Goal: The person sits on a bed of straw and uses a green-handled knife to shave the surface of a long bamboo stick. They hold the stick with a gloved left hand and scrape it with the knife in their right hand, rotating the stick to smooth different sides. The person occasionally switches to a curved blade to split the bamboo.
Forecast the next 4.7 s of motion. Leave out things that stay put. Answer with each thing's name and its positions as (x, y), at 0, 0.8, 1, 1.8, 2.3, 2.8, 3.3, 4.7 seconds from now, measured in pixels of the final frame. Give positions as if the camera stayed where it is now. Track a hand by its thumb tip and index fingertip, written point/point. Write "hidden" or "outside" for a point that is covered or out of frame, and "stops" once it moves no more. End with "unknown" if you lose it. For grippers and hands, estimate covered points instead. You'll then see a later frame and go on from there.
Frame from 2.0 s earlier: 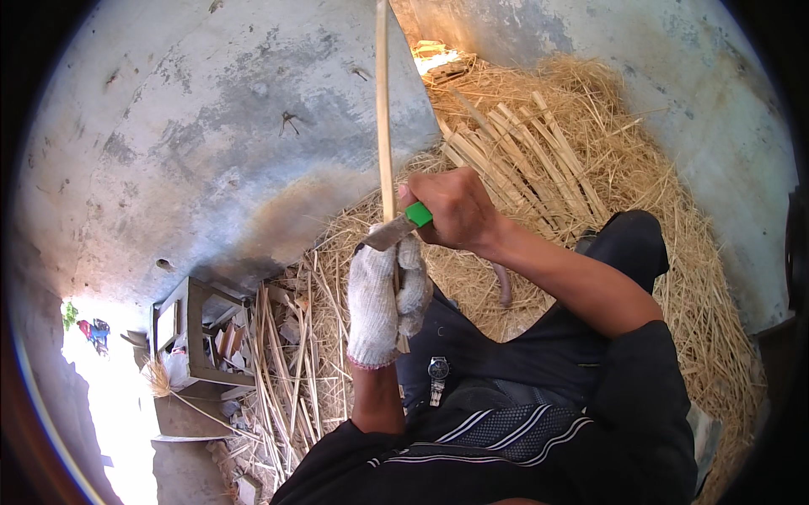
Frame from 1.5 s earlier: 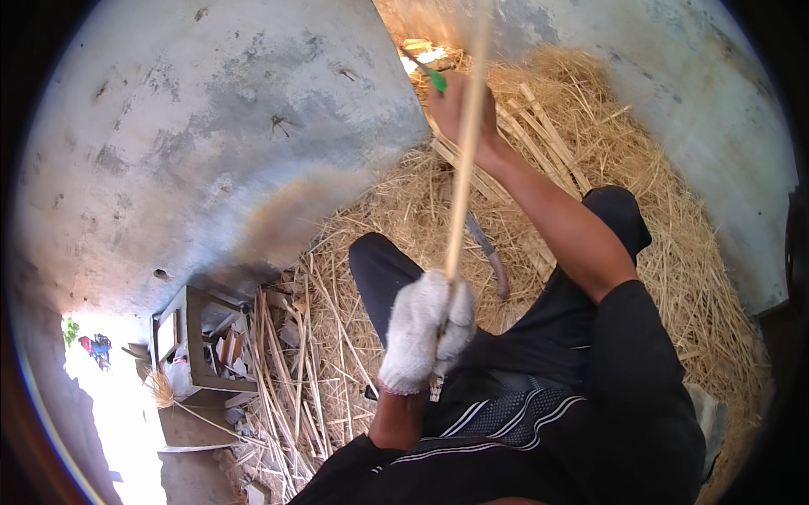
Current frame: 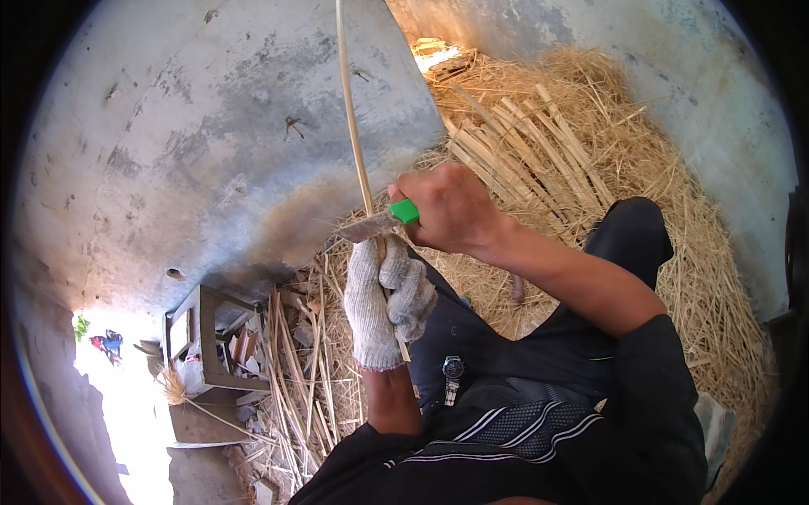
long bamboo stick: (353, 126) (367, 123) (382, 118) (409, 139) (416, 125) (435, 146) (440, 155) (402, 125)
green-handled utility knife: (404, 211) (407, 195) (415, 162) (492, 74) (448, 122) (483, 47) (479, 44) (435, 87)
left hand: (350, 232)/(384, 276) (366, 223)/(396, 271) (378, 224)/(410, 272) (423, 287)/(440, 313) (409, 313)/(428, 344) (427, 363)/(428, 390) (421, 347)/(424, 374) (433, 308)/(429, 324)
right hand: (396, 194)/(411, 202) (401, 183)/(409, 185) (412, 152)/(419, 155) (467, 64)/(469, 98) (436, 112)/(448, 121) (480, 47)/(488, 67) (456, 50)/(452, 66) (433, 86)/(441, 101)

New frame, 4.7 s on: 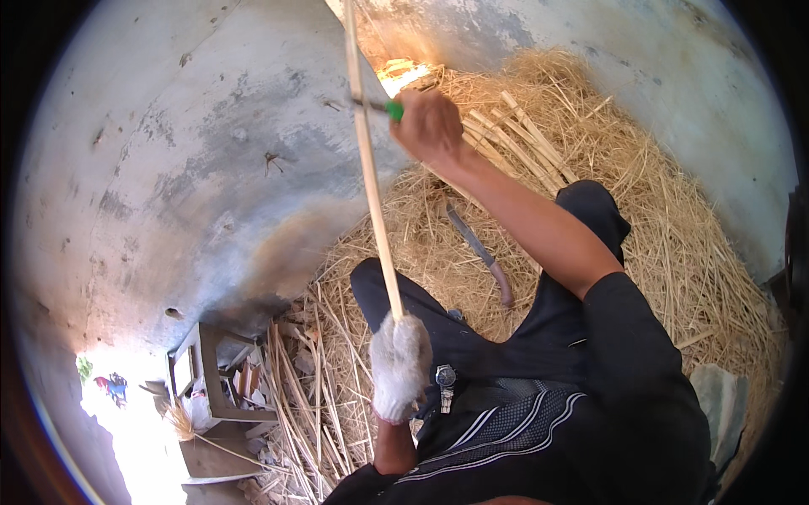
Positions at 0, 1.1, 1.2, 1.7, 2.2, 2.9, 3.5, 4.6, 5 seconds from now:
long bamboo stick: (367, 151) (372, 188) (369, 187) (337, 156) (447, 153) (375, 150) (456, 145) (477, 71) (452, 14)
green-handled utility knife: (396, 111) (404, 119) (400, 121) (380, 184) (471, 56) (401, 145) (474, 82) (522, 92) (538, 70)
left hand: (413, 317)/(413, 333) (403, 310)/(413, 314) (399, 298)/(411, 300) (377, 261)/(395, 279) (452, 308)/(454, 316) (409, 258)/(428, 284) (483, 259)/(486, 280) (493, 145)/(498, 149) (467, 9)/(469, 16)
right hand: (394, 111)/(403, 124) (368, 137)/(373, 154) (364, 143)/(370, 157) (373, 164)/(389, 177) (451, 59)/(460, 86) (401, 134)/(408, 144) (481, 83)/(490, 95) (483, 86)/(476, 98) (509, 53)/(501, 62)

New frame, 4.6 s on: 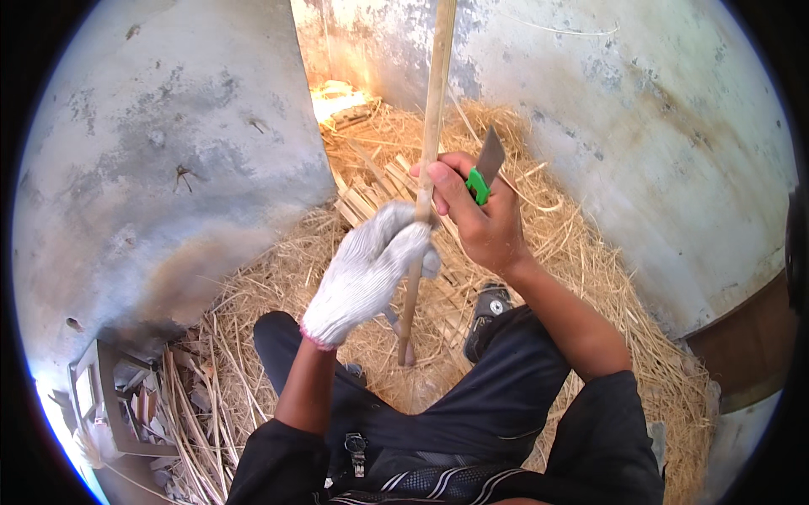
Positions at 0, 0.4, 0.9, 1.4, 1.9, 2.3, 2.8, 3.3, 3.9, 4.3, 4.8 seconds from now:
long bamboo stick: (430, 145) (432, 74) (340, 76) (370, 213) (346, 242) (313, 241) (317, 237) (300, 237) (327, 270) (338, 246) (304, 250)
green-handled utility knife: (478, 186) (501, 159) (453, 179) (417, 174) (376, 166) (352, 180) (341, 180) (324, 224) (335, 176) (352, 154) (335, 230)
left hand: (427, 239)/(429, 239) (455, 74)/(448, 80) outside (360, 264)/(387, 273) (345, 275)/(373, 293) (306, 242)/(326, 266) (332, 269)/(334, 294) (310, 252)/(328, 252) (333, 286)/(347, 307) (349, 261)/(359, 284) (278, 234)/(303, 287)
right hand: (434, 172)/(419, 179) (475, 133)/(460, 138) (420, 167)/(424, 167) (397, 171)/(422, 173) (378, 152)/(387, 162) (342, 181)/(351, 184) (337, 177)/(347, 186) (304, 217)/(321, 221) (327, 169)/(336, 184) (321, 155)/(337, 183) (320, 202)/(339, 221)

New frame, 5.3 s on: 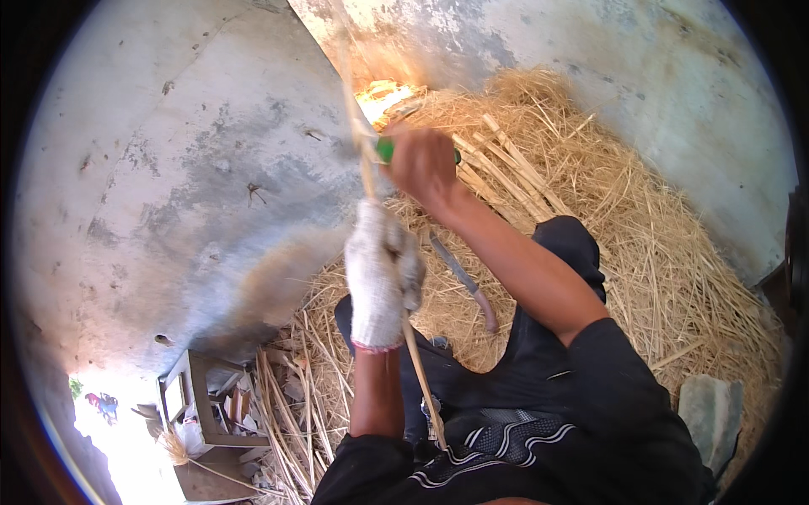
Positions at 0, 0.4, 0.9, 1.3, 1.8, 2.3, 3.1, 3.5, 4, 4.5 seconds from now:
long bamboo stick: (373, 208) (378, 190) (378, 202) (383, 205) (373, 197) (383, 204) (357, 220) (337, 153) (321, 157) (325, 155)
green-handled utility knife: (387, 149) (406, 129) (401, 150) (397, 158) (397, 170) (391, 155) (442, 162) (460, 346) stops
wooden-handled machete: (469, 282) (469, 282) (469, 282) (469, 282) (469, 282) (469, 282) (469, 282) (466, 280) (465, 279) (474, 185)
left hand: (364, 200)/(390, 237) (375, 192)/(389, 228) (380, 208)/(399, 217) (385, 220)/(402, 229) (382, 214)/(394, 226) (377, 236)/(377, 225) (317, 283)/(306, 247) (255, 120)/(269, 116) (218, 113)/(243, 111) (267, 99)/(297, 117)
right hand: (382, 145)/(394, 153) (383, 150)/(409, 166) (390, 144)/(403, 156) (375, 167)/(390, 180) (380, 180)/(385, 179) (377, 154)/(368, 172) (425, 127)/(424, 140) (452, 315)/(466, 310) (476, 305)/(483, 299) (485, 215)/(503, 220)

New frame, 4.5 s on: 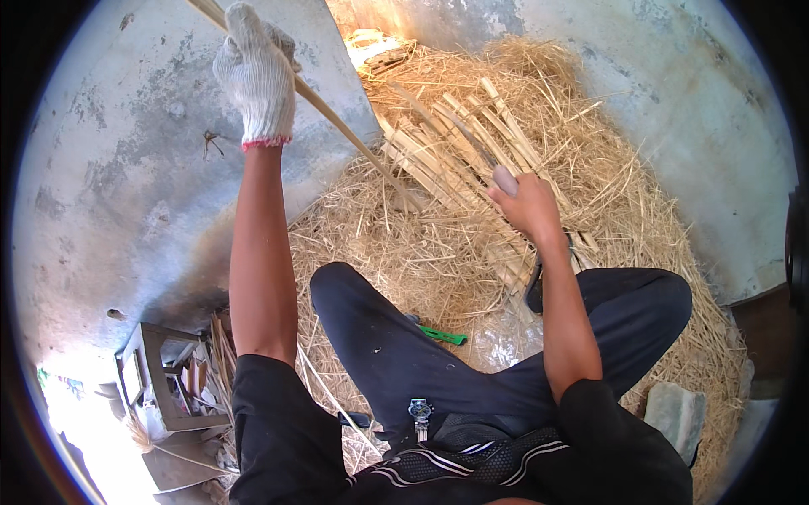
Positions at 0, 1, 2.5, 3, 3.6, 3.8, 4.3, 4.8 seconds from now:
long bamboo stick: (310, 96) (330, 93) (346, 101) (348, 99) (353, 99) (373, 95) (366, 99) (343, 100)
wooden-handled machete: (487, 158) (425, 221) (433, 226) (433, 193) (436, 232) (435, 221) (442, 206) (454, 255)
left hand: (242, 13)/(279, 41) outside/(280, 46) (237, 10)/(292, 43) (249, 6)/(296, 46) (274, 4)/(315, 49) outside/(326, 45) (270, 11)/(322, 51) (240, 30)/(297, 64)
right hand: (492, 194)/(509, 203) (443, 266)/(443, 265) (445, 264)/(450, 261) (440, 249)/(446, 249) (447, 267)/(451, 267) (444, 262)/(448, 263) (448, 252)/(450, 251) (461, 285)/(465, 285)

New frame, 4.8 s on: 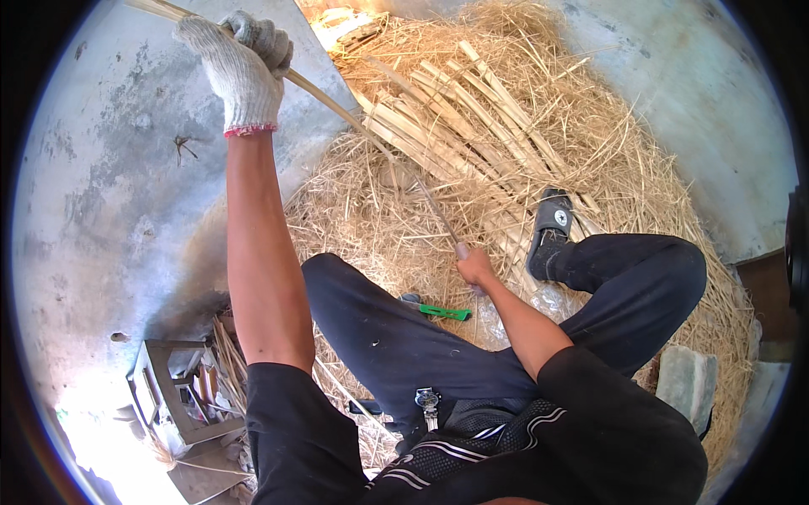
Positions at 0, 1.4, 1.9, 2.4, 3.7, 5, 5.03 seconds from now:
long bamboo stick: (297, 80) (289, 98) (293, 88) (307, 74) (280, 101) (271, 123) (273, 124)
wooden-handled machete: (446, 227) (411, 199) (404, 160) (417, 169) (412, 210) (388, 206) (384, 205)
left hand: (173, 31)/(241, 51) (155, 52)/(222, 59) (159, 49)/(228, 49) (193, 17)/(255, 40) (146, 84)/(214, 78) (132, 123)/(194, 115) (133, 123)/(193, 115)
right hand: (458, 258)/(461, 257) (426, 238)/(432, 235) (419, 222)/(419, 217) (425, 220)/(432, 220) (418, 225)/(421, 252) (402, 222)/(412, 252) (401, 223)/(409, 252)

